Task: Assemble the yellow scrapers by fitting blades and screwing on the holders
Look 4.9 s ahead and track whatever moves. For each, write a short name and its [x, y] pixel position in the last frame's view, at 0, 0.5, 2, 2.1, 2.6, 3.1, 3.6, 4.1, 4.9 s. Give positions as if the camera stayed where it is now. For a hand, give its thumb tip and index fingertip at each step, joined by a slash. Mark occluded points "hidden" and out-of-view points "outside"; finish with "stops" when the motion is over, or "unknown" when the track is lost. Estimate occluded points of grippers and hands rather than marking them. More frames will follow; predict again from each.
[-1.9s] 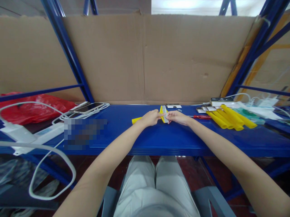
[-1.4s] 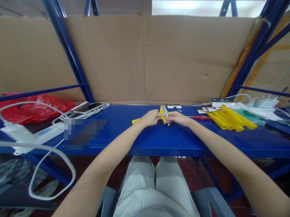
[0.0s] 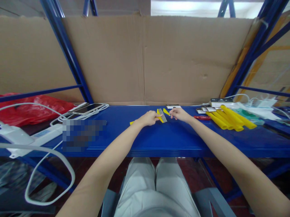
yellow blade holder plate: [167, 112] [166, 112] [166, 115] [166, 116] [163, 118] [162, 119] [162, 117] [162, 110] [162, 110]
right hand: [168, 112]/[169, 115] [164, 113]/[167, 112] [164, 115]/[166, 113] [164, 116]/[166, 115] [162, 116]/[165, 117] [161, 117]/[164, 118] [163, 112]/[166, 111] [160, 114]/[160, 116] [160, 114]/[161, 115]

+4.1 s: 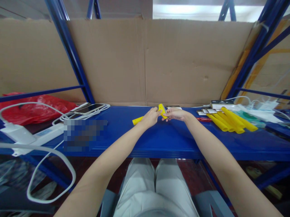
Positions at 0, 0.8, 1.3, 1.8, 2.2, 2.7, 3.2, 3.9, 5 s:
metal scraper blade: [165, 111] [165, 112] [170, 118] [170, 117] [168, 115] [166, 114] [166, 114] [165, 117] [169, 116]
yellow blade holder plate: [162, 111] [163, 112] [166, 116] [166, 116] [164, 114] [162, 113] [162, 114] [162, 117] [166, 116]
left hand: [159, 114]/[161, 113] [158, 116]/[163, 113] [160, 118]/[166, 115] [161, 118]/[167, 115] [159, 116]/[165, 114] [156, 117]/[164, 112] [159, 118]/[164, 114] [159, 120]/[164, 116] [161, 119]/[167, 114]
right hand: [160, 116]/[160, 117] [161, 116]/[162, 116] [164, 109]/[163, 107] [164, 107]/[163, 107] [163, 113]/[162, 111] [162, 116]/[162, 114] [168, 115]/[166, 113] [182, 113]/[178, 111] [174, 115]/[173, 116]

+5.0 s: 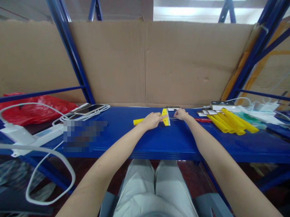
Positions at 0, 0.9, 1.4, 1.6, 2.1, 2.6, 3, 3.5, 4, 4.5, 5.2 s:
yellow scraper handle: [151, 120] [145, 119] [142, 119] [144, 119] [145, 119] [145, 119] [145, 119] [144, 118] [147, 119] [149, 119] [153, 116]
metal scraper blade: [169, 117] [161, 115] [158, 113] [160, 113] hidden hidden hidden [157, 108] hidden hidden hidden
yellow blade holder plate: [166, 117] [156, 108] [155, 114] [158, 113] [159, 113] [158, 113] [157, 112] [155, 109] [160, 112] [164, 114] [166, 112]
left hand: [161, 120]/[167, 115] [153, 110]/[155, 112] [152, 117]/[155, 114] [155, 116]/[157, 113] [156, 116]/[158, 114] [155, 116]/[157, 114] [155, 116]/[157, 113] [154, 113]/[155, 112] [157, 115]/[159, 116] [160, 117]/[163, 116] [155, 117]/[167, 114]
right hand: [174, 116]/[173, 117] [173, 114]/[173, 115] [170, 113]/[172, 115] [166, 111]/[167, 114] [160, 114]/[161, 116] [159, 115]/[160, 116] [158, 114]/[159, 112] [158, 113]/[158, 114] [158, 111]/[158, 113] [162, 112]/[161, 112] [165, 111]/[166, 111]

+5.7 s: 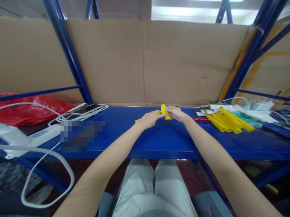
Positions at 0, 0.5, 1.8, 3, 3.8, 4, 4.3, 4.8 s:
yellow blade holder plate: [165, 112] [165, 112] [166, 112] [167, 112] [163, 103] [159, 102] [158, 107] [158, 109]
small metal screw: hidden hidden hidden hidden hidden [181, 110] [177, 111] [171, 110]
left hand: [155, 117]/[166, 114] [155, 118]/[165, 116] [157, 118]/[167, 114] [158, 118]/[167, 115] [159, 112]/[162, 101] [158, 111]/[157, 99] [157, 114]/[155, 105] [157, 115]/[156, 106]
right hand: [164, 111]/[164, 110] [163, 111]/[163, 111] [181, 115]/[179, 113] [183, 115]/[185, 113] [183, 112]/[184, 111] [181, 111]/[180, 112] [177, 111]/[178, 112] [171, 111]/[171, 111]

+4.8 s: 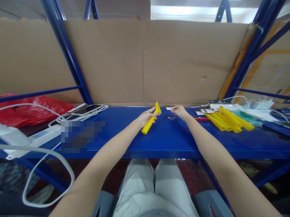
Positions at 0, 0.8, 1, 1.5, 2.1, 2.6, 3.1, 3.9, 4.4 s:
small metal screw: [171, 110] [163, 106] [163, 106] [161, 108] [161, 107] [161, 106] [161, 107] [162, 109] [161, 109]
right hand: [171, 110]/[170, 111] [161, 105]/[164, 107] [161, 106]/[164, 107] [159, 109]/[162, 107] [159, 106]/[162, 107] [159, 104]/[161, 106] [159, 105]/[162, 107] [162, 108]/[163, 109] [160, 109]/[162, 110]

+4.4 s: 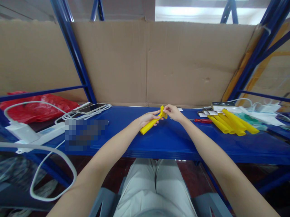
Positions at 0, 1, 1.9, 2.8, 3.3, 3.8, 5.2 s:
yellow scraper handle: [153, 122] [151, 120] [149, 118] [147, 118] [147, 118] [148, 118] [149, 119]
yellow blade holder plate: [164, 112] [161, 106] [159, 104] [157, 104] [157, 104] [159, 106] [162, 107]
small metal screw: [164, 110] [162, 107] [161, 107] [158, 106] [158, 106] hidden hidden
left hand: [160, 118]/[162, 109] [159, 114]/[161, 105] [155, 113]/[158, 103] [152, 114]/[157, 103] [153, 115]/[159, 104] [154, 116]/[160, 106] [156, 116]/[162, 107]
right hand: [162, 110]/[165, 111] [161, 106]/[164, 108] [162, 107]/[163, 109] [159, 107]/[160, 109] [159, 106]/[160, 108] [158, 107]/[161, 109] [159, 107]/[161, 106]

